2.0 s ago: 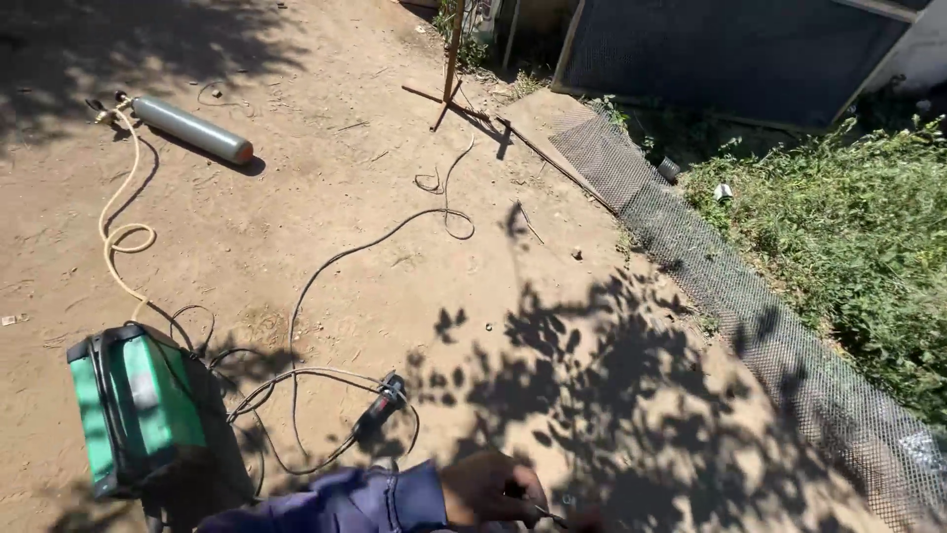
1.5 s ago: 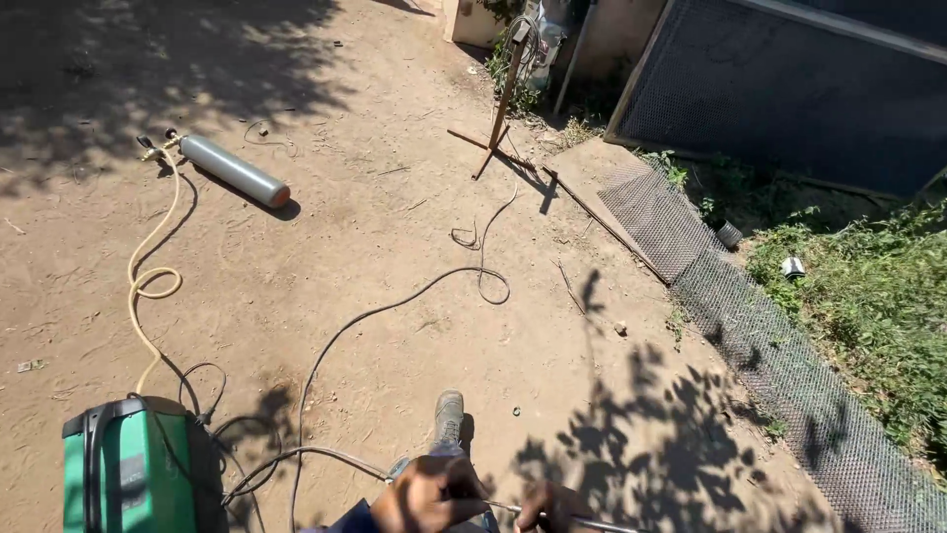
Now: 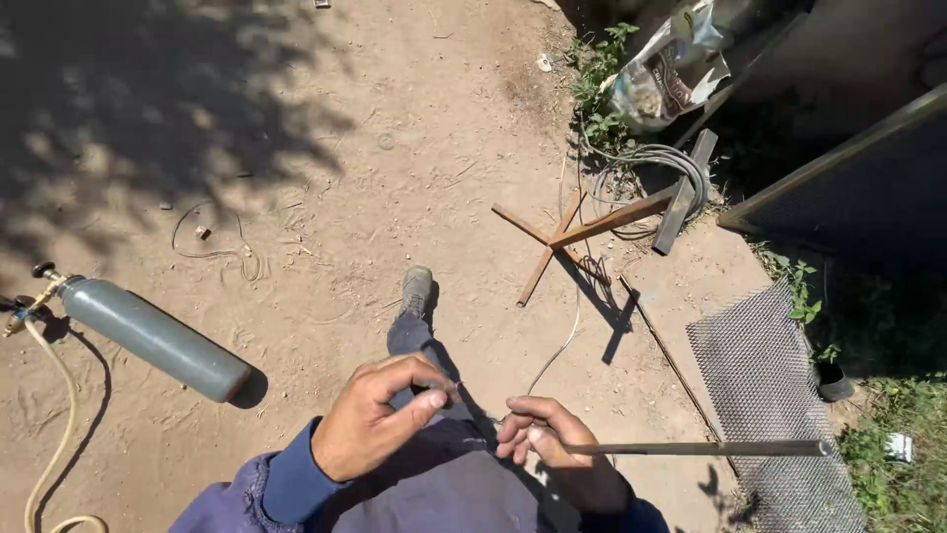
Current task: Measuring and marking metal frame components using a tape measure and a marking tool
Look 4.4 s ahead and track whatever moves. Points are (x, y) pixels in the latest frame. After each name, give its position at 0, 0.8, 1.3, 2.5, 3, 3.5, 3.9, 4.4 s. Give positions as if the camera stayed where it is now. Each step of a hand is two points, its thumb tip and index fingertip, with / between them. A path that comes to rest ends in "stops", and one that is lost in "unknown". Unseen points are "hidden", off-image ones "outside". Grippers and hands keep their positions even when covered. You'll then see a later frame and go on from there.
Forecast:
long thin metal scribing rod: (658, 447) outside outside outside outside outside outside outside
left hand: (444, 396)/(446, 393) outside outside outside outside outside outside outside
right hand: (537, 433)/(513, 403) outside outside outside outside outside outside outside

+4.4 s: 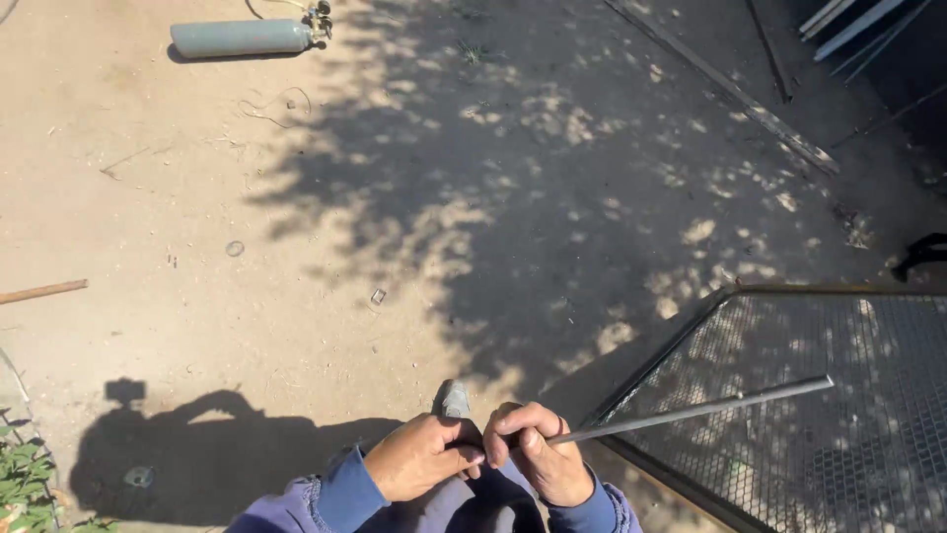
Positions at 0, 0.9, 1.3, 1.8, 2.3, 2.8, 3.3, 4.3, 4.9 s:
long thin metal scribing rod: (666, 416) outside outside outside outside outside outside outside outside
left hand: (479, 451)/(484, 462) outside outside outside outside outside outside outside outside
right hand: (528, 437)/(500, 430) outside outside outside outside outside outside outside outside

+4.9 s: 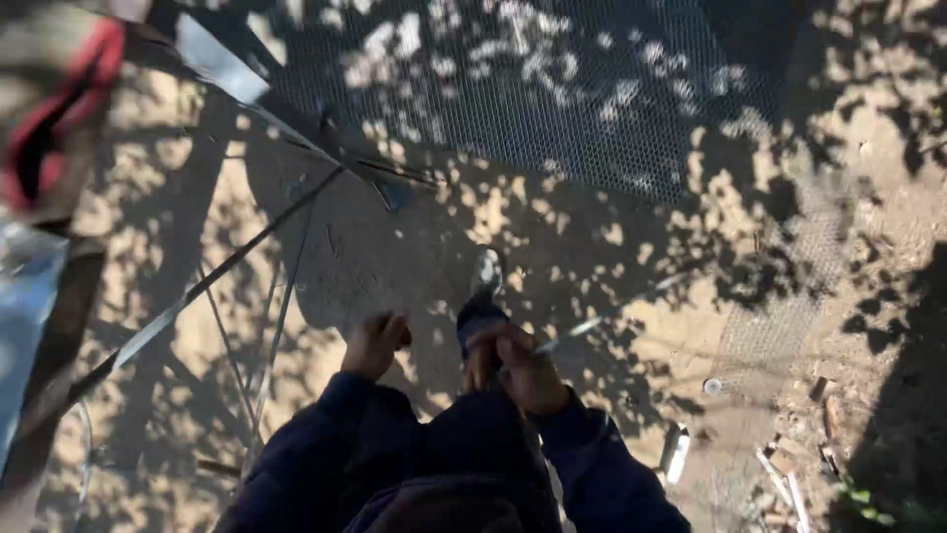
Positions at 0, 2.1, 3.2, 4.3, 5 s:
long thin metal scribing rod: (592, 323) outside outside outside outside
left hand: (410, 314)/(406, 340) outside outside outside outside
right hand: (515, 348)/(482, 325) outside outside outside outside

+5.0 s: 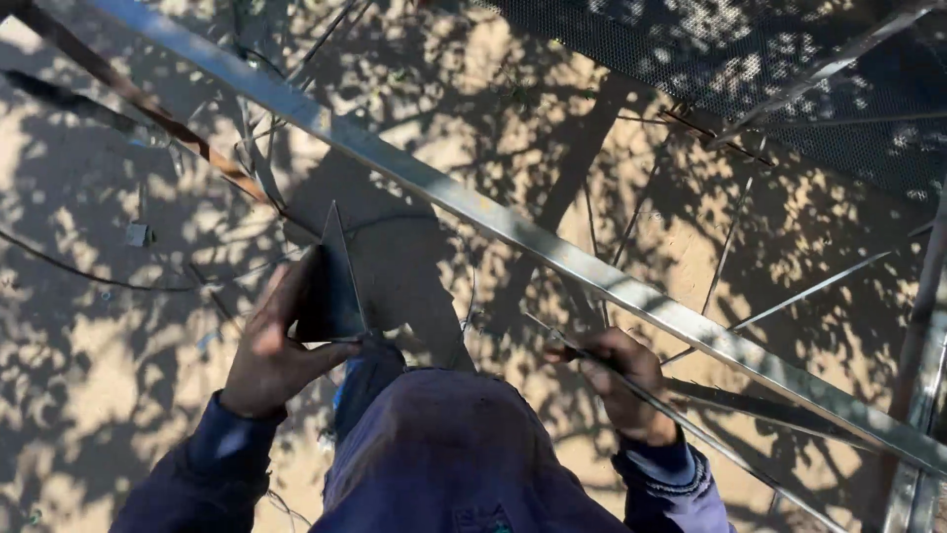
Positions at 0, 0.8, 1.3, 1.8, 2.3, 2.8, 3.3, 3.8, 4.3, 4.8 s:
long thin metal scribing rod: (684, 422) (495, 319) (492, 349) (499, 306) (497, 294) (495, 291) (495, 288) (497, 283) (509, 322) (484, 306)
triangular metal square: (331, 293) (226, 77) (352, 135) (443, 172) (447, 172) (448, 174) stops
left hand: (361, 352)/(317, 259) (230, 114)/(221, 40) (335, 174)/(352, 109) (431, 199)/(453, 158) (439, 195)/(459, 150) (440, 204)/(459, 149) (439, 219)/(469, 153) (442, 213)/(468, 156) stops
right hand: (572, 360)/(563, 340) (464, 250)/(467, 251) (442, 268)/(449, 257) (475, 225)/(472, 218) (469, 212)/(471, 212) (467, 212)/(467, 208) (467, 210)/(469, 210) (470, 205)/(471, 208) (449, 251)/(453, 252) (466, 217)/(473, 213)

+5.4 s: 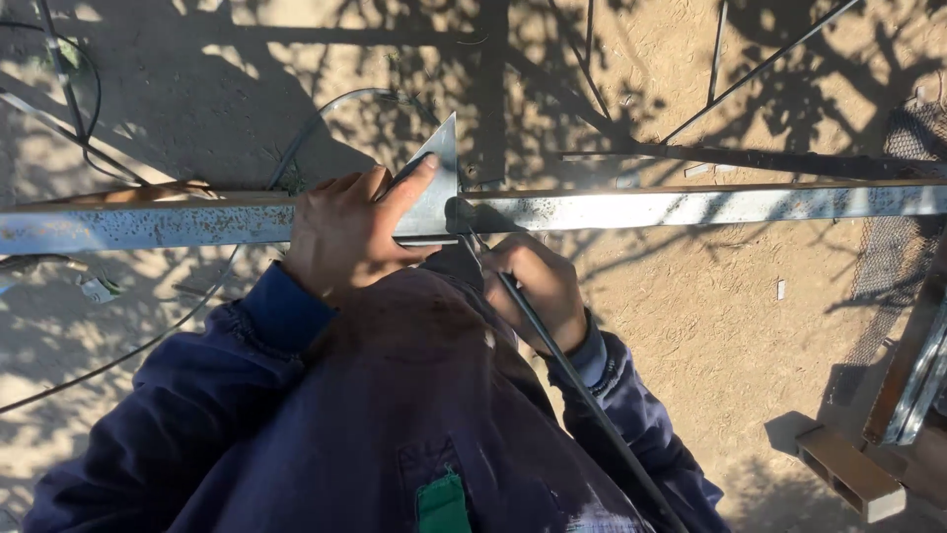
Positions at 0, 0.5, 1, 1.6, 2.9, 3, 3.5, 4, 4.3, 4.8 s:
long thin metal scribing rod: (574, 382) (558, 396) (623, 444) (572, 519) hidden hidden outside outside outside hidden
triangular metal square: (431, 195) (431, 201) (411, 216) (579, 474) hidden hidden outside outside outside outside
left hand: (439, 244)/(433, 163) (442, 241)/(434, 166) (417, 259)/(400, 188) (537, 530)/(604, 465) outside outside outside outside outside outside
right hand: (481, 275)/(484, 273) (465, 280)/(471, 285) (498, 330)/(504, 329) (557, 454)/(563, 453) outside outside outside outside outside outside

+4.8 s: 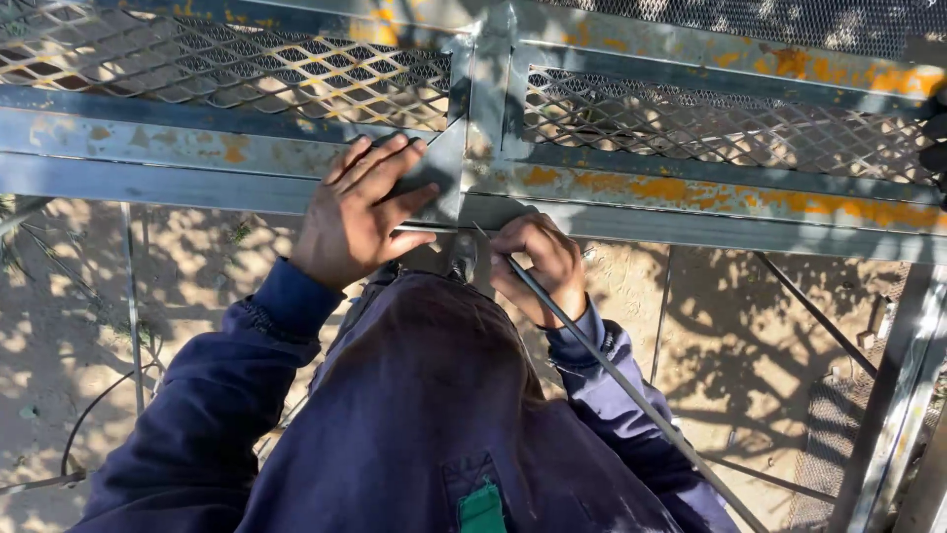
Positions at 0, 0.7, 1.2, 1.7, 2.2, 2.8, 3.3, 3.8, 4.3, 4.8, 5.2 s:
long thin metal scribing rod: (621, 382) (609, 374) (583, 373) (587, 352) (569, 362) (579, 358) (555, 373) (549, 376) (665, 407) (650, 530) outside
triangular metal square: (438, 187) (437, 183) (442, 185) (443, 183) (445, 184) (444, 185) (444, 178) (446, 180) (417, 176) (578, 211) hidden
left hand: (439, 238)/(438, 191) (438, 238)/(436, 190) (441, 239)/(441, 191) (439, 239)/(443, 189) (438, 235)/(442, 189) (441, 239)/(441, 192) (441, 233)/(442, 189) (442, 232)/(442, 188) (409, 228)/(392, 215) (566, 245)/(568, 208) (670, 373)/(702, 357)
right hand: (494, 251)/(499, 252) (477, 250)/(483, 253) (472, 252)/(479, 253) (493, 230)/(489, 219) (480, 231)/(479, 222) (488, 229)/(490, 234) (465, 300)/(470, 300) (472, 232)/(481, 234) (515, 317)/(521, 320) (520, 387)/(524, 402) outside/(641, 513)

